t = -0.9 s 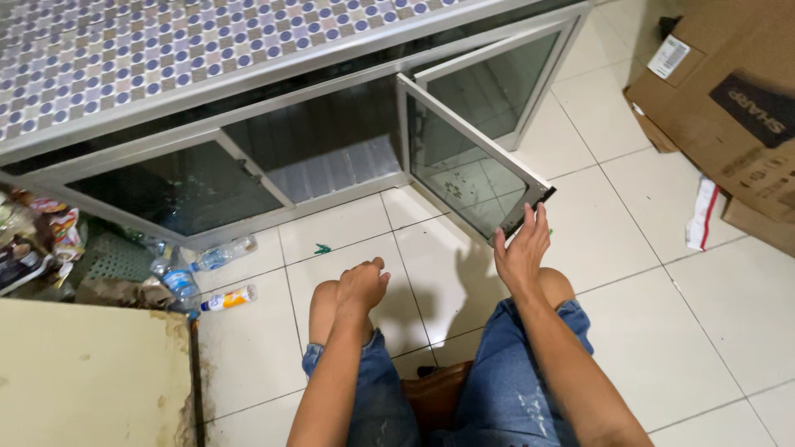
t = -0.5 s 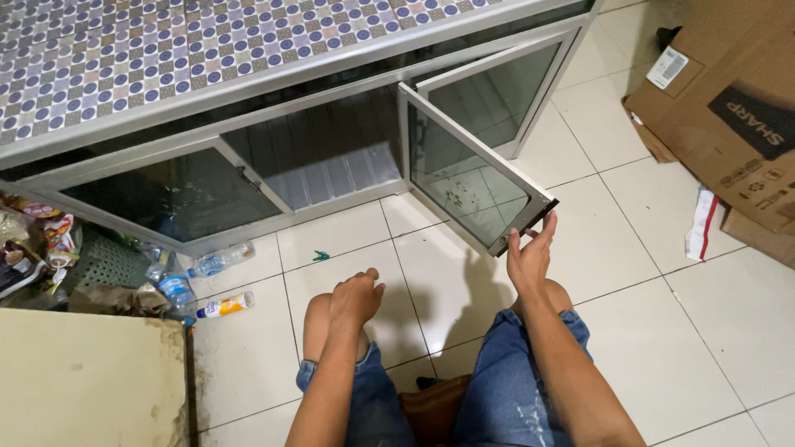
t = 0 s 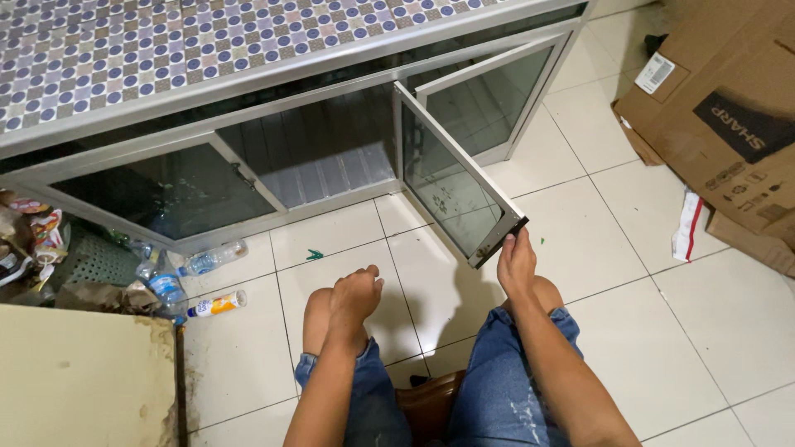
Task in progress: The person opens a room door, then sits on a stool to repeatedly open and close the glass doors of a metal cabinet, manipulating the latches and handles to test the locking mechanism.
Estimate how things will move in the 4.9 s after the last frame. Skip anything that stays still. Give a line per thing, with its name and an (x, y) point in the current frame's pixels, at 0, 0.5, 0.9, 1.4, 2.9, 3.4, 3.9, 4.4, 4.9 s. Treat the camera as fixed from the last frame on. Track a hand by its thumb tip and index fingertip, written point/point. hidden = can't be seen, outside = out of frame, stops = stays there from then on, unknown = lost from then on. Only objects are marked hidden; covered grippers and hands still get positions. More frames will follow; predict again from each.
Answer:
metal-framed glass cabinet door: (455, 178) (448, 186) (428, 194) (402, 205) (367, 171) (356, 165) (347, 147) (337, 131) (327, 131)
left hand: (380, 282)/(373, 278) (381, 287)/(372, 283) (378, 289)/(370, 285) (372, 289)/(364, 286) (306, 299)/(306, 302) (313, 314)/(304, 313) (300, 263)/(291, 262) stops
right hand: (512, 236)/(516, 222) (489, 251)/(493, 239) (471, 269)/(465, 252) (430, 279)/(426, 263) (344, 256)/(348, 257) (315, 243)/(318, 239) (289, 208)/(295, 206) (278, 173)/(282, 167) (262, 158)/(276, 157)

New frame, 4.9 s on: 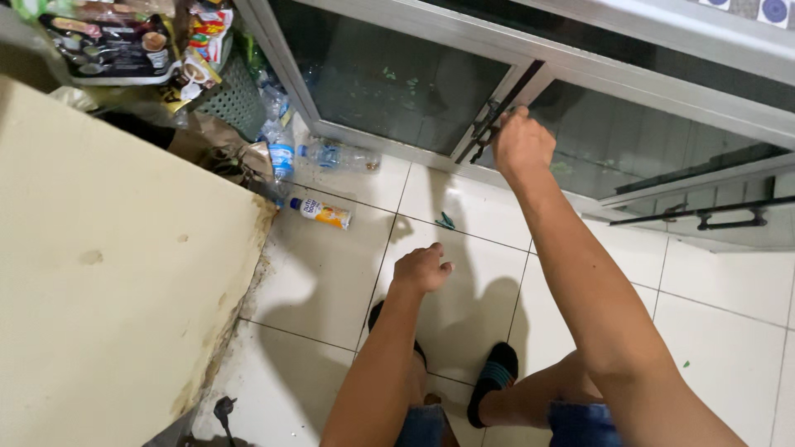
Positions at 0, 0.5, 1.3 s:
metal-framed glass cabinet door: (627, 147) (608, 154) (608, 154)
left hand: (449, 266)/(437, 254) (445, 265)/(437, 263) (444, 301)/(434, 293)
right hand: (504, 115)/(516, 121) (494, 247)/(515, 231) (593, 335)/(589, 322)

